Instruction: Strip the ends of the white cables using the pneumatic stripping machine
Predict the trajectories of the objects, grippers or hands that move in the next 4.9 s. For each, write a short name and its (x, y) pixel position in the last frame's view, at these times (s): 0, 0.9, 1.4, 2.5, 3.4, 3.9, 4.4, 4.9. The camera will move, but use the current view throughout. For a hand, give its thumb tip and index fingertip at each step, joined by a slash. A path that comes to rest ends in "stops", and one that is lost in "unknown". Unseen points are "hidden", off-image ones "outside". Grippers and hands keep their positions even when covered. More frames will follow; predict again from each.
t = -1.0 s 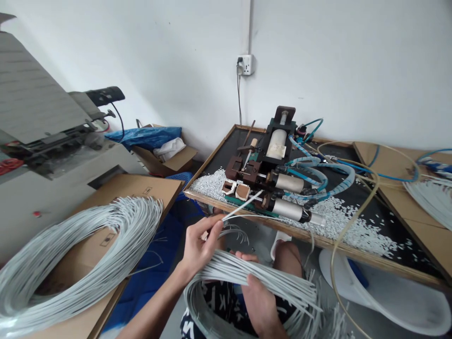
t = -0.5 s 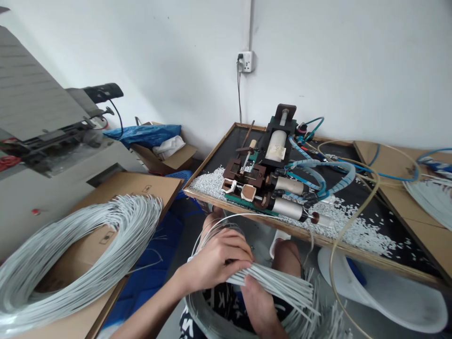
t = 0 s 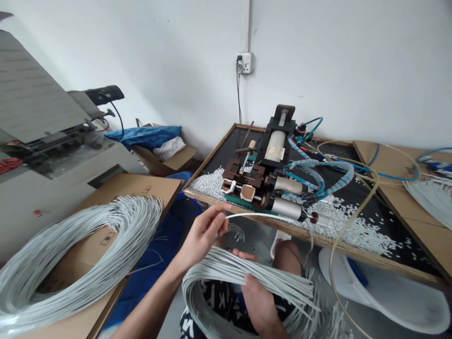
bundle of white cables: (246, 271) (245, 267) (246, 267) (247, 268) (247, 266) (261, 274) (253, 273) (246, 269)
single white cable: (233, 216) (228, 203) (228, 202) (224, 203) (222, 208) hidden hidden hidden
single white cable: hidden hidden hidden hidden hidden hidden (249, 222) (225, 204)
left hand: (226, 214)/(232, 211) (225, 211)/(228, 215) (226, 211)/(229, 219) (220, 211)/(225, 212) (211, 219)/(218, 225) (253, 265)/(263, 263) (238, 225)/(240, 230) (220, 216)/(224, 216)

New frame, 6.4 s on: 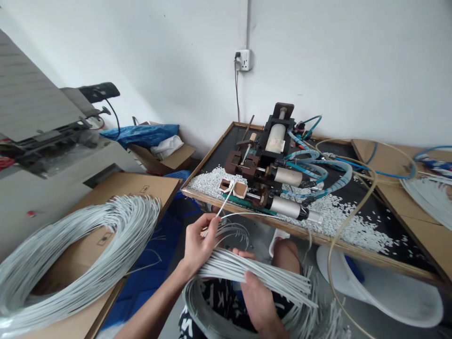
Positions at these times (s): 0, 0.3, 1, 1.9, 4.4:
left hand: (215, 218)/(220, 224) (244, 251)/(252, 242) (218, 216)/(217, 221) (217, 224)/(215, 229) (243, 255)/(251, 256)

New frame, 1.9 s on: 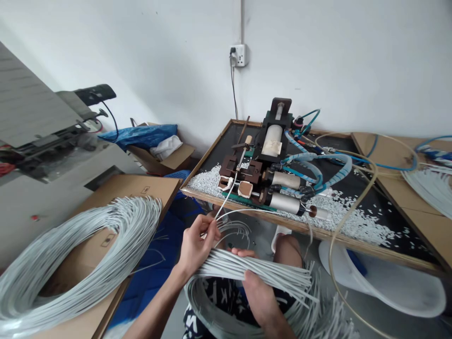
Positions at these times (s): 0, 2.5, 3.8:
bundle of white cables: (246, 267) (254, 263) (242, 263)
left hand: (216, 222)/(214, 227) (242, 251)/(251, 252) (221, 210)/(224, 210)

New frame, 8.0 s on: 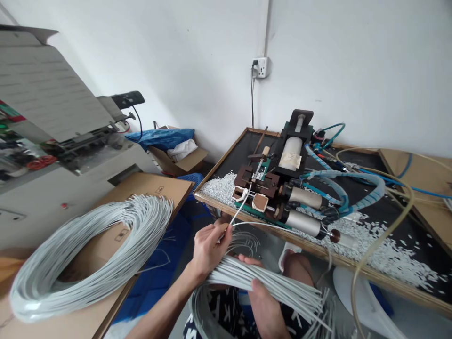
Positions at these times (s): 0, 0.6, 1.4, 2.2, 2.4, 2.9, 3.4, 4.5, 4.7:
bundle of white cables: (254, 277) (255, 277) (256, 281) (273, 281) (273, 278) (262, 275) (254, 277) (256, 279) (256, 280)
single white cable: hidden hidden hidden hidden hidden (259, 225) (237, 207) stops
left hand: (229, 225)/(231, 230) (231, 223)/(232, 228) (230, 227)/(236, 229) (262, 274)/(275, 272) (265, 266)/(274, 267) (247, 231)/(251, 227) (233, 215)/(235, 219) (238, 217)/(240, 219) (236, 220)/(240, 219)

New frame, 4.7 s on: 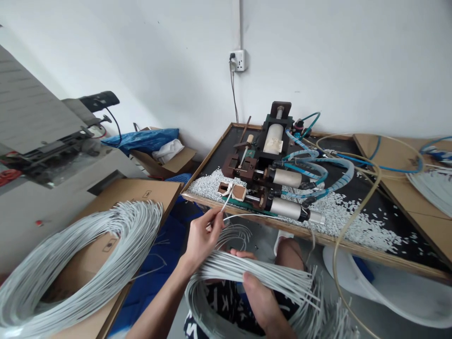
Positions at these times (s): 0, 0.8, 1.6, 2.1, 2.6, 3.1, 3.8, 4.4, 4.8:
bundle of white cables: (246, 269) (262, 276) (245, 270) (245, 271) (246, 271) (247, 270) (249, 272) (259, 276) (252, 272)
single white cable: hidden hidden (221, 209) (223, 209) (222, 209) (222, 208) (250, 236) hidden hidden
left hand: (222, 215)/(227, 215) (259, 264)/(262, 270) (215, 219)/(217, 220) (218, 223)/(221, 225) (219, 221)/(220, 225) (217, 221)/(220, 224) (238, 245)/(242, 235) (254, 263)/(258, 265) (245, 249)/(248, 253)

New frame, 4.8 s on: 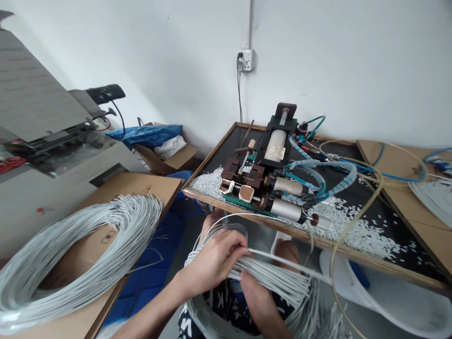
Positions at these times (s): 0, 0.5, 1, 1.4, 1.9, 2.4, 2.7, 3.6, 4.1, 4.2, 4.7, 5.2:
bundle of white cables: (250, 270) (243, 266) stops
single white cable: (265, 254) (218, 199) (223, 207) (222, 208) (222, 208) (219, 210) (243, 222) hidden hidden hidden hidden hidden
single white cable: hidden hidden hidden hidden hidden hidden hidden (221, 205) (227, 199) (228, 199) (228, 201) (235, 217)
left hand: (244, 247)/(247, 251) (212, 208)/(216, 208) (216, 219)/(220, 218) (216, 220)/(219, 220) (217, 219)/(219, 220) (212, 224)/(217, 221) (233, 240)/(240, 230) (214, 215)/(219, 215) (224, 209)/(227, 213) (225, 209)/(228, 213) (224, 210)/(228, 213) (223, 225)/(231, 219)

